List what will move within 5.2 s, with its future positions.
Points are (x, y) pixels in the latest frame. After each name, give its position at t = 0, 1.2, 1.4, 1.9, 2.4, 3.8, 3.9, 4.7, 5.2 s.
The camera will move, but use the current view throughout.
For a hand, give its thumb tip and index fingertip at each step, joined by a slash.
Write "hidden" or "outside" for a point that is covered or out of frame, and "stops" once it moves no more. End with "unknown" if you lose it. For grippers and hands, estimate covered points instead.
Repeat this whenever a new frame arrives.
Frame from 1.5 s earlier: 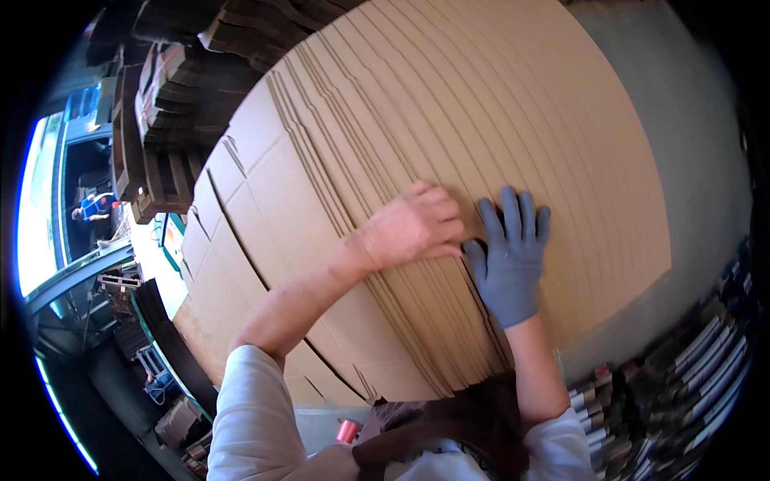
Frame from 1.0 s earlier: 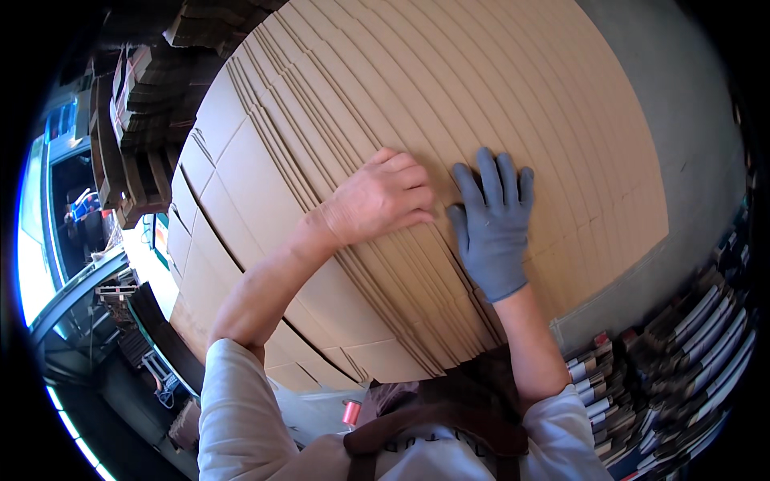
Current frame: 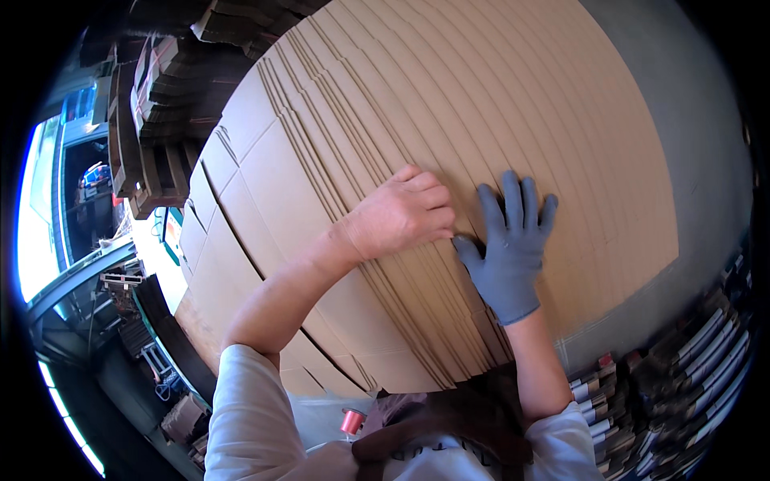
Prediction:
fanned stack of flattened cardboard boxes: (457, 156) (462, 175) (465, 182) (475, 186) (479, 193) (476, 167) (476, 176) (466, 163) (465, 171)
left hand: (444, 237)/(438, 226) (443, 240)/(436, 228) (442, 240)/(435, 226) (442, 238)/(433, 222) (441, 236)/(433, 222) (458, 251)/(462, 234) (461, 252)/(463, 234) (461, 258)/(465, 237) (412, 227)/(411, 212)
right hand: (465, 238)/(486, 191) (505, 245)/(521, 219) (506, 301)/(513, 294) (490, 344)/(498, 339) (489, 341)/(495, 341) (494, 243)/(508, 207) (494, 242)/(507, 207) (497, 245)/(509, 208) (481, 260)/(505, 222)

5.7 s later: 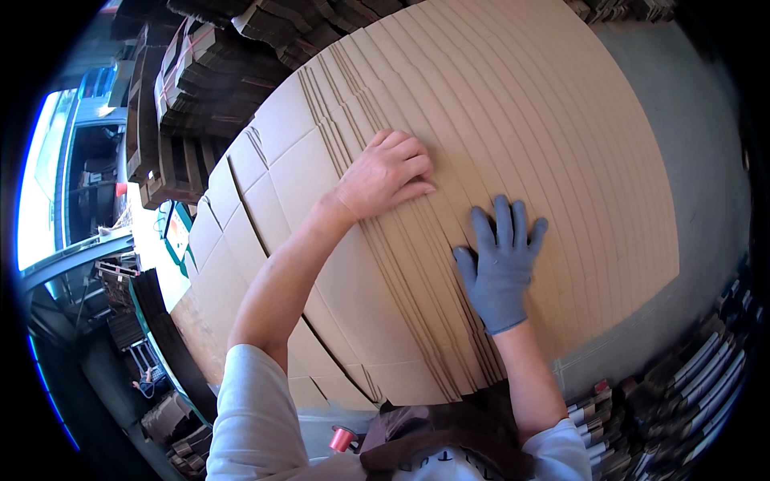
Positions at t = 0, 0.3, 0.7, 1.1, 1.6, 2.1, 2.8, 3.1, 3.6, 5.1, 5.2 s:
fanned stack of flattened cardboard boxes: (475, 174) (472, 172) (475, 170) (478, 169) (479, 179) (483, 184) (473, 176) (473, 178) (478, 198) (486, 233) (486, 234)
left hand: (430, 193)/(421, 177) (428, 190)/(413, 175) (428, 191)/(413, 175) (427, 191)/(412, 175) (423, 188)/(411, 173) (424, 194)/(413, 177) (431, 228)/(418, 212) (427, 230)/(415, 215) (425, 227)/(415, 210) unknown

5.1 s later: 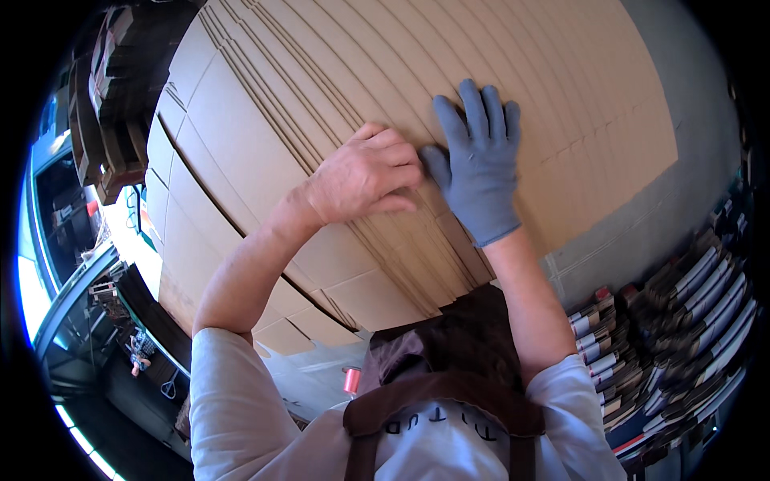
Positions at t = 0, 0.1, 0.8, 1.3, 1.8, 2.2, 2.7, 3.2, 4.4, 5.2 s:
fanned stack of flattened cardboard boxes: (427, 102) (426, 101) (406, 59) (402, 58) (403, 58) (403, 62) (411, 84) (410, 89) (392, 76) (399, 96)
right hand: (431, 149)/(442, 104) (432, 149)/(443, 104) (414, 178)/(426, 128) (418, 179)/(430, 127) (419, 179)/(431, 127) (419, 179)/(430, 127) (422, 174)/(432, 127) (404, 192)/(419, 141) (407, 195)/(423, 141) (407, 185)/(422, 136)

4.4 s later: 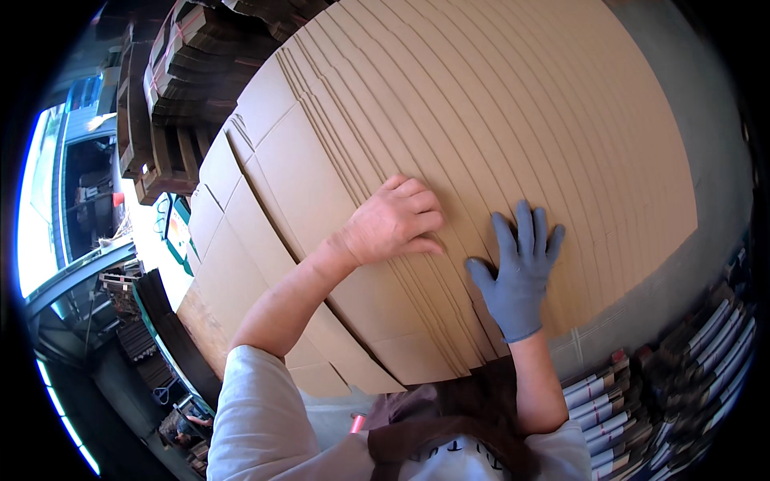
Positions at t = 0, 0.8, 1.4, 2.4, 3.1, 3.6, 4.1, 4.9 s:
fanned stack of flattened cardboard boxes: (479, 154) (483, 174) (495, 198) (495, 180) (460, 145) (454, 141) (455, 146) (471, 177)
left hand: (439, 256)/(431, 230) (436, 247)/(427, 224) (419, 215)/(413, 185) (423, 224)/(416, 192) (418, 236)/(409, 207) (418, 239)/(407, 210) (412, 241)/(401, 213) (403, 225)/(397, 212)
right hand: (476, 263)/(499, 218) (476, 254)/(499, 213) (488, 247)/(504, 212) (486, 267)/(515, 239) (454, 250)/(482, 213) (452, 252)/(486, 212) (453, 256)/(481, 216) (446, 287)/(453, 282)

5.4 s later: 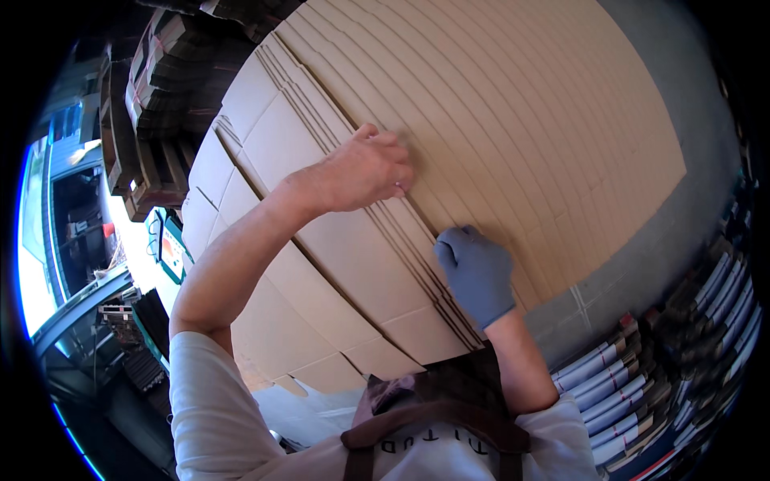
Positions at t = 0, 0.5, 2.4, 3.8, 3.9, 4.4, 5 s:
fanned stack of flattened cardboard boxes: (467, 132) (453, 122) (439, 126) (441, 136) (442, 143) (444, 147) (432, 137)
right hand: (442, 245)/(447, 247) (443, 241)/(450, 245) (450, 235)/(466, 198) stops

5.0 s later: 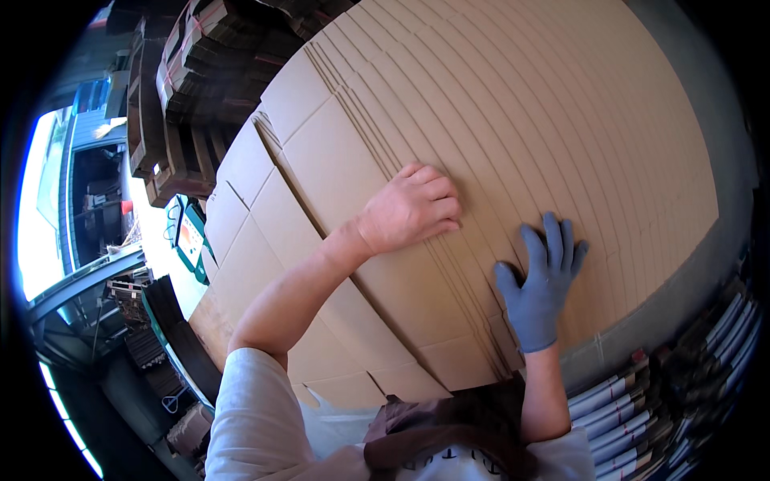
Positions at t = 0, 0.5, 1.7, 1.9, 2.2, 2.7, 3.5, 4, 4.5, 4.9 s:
fanned stack of flattened cardboard boxes: (496, 162) (499, 166) (492, 208) (497, 210) (502, 214) (501, 219) (495, 149) (494, 192) (490, 147) (491, 137)
left hand: (454, 228)/(450, 219) (453, 228)/(447, 219) (436, 227)/(423, 213) (435, 220)/(422, 207) (433, 219)/(420, 208) (433, 225)/(424, 205) (437, 236)/(426, 216) (439, 232)/(427, 213) (437, 232)/(427, 213) (408, 187)/(402, 169)
right hand: (505, 266)/(528, 230) (502, 265)/(525, 229) (521, 306)/(539, 290) (522, 373)/(531, 371) (504, 380)/(504, 379) (506, 374)/(500, 381) (515, 327)/(526, 315) (504, 349)/(512, 342) (464, 260)/(475, 233) (457, 262)/(474, 232)

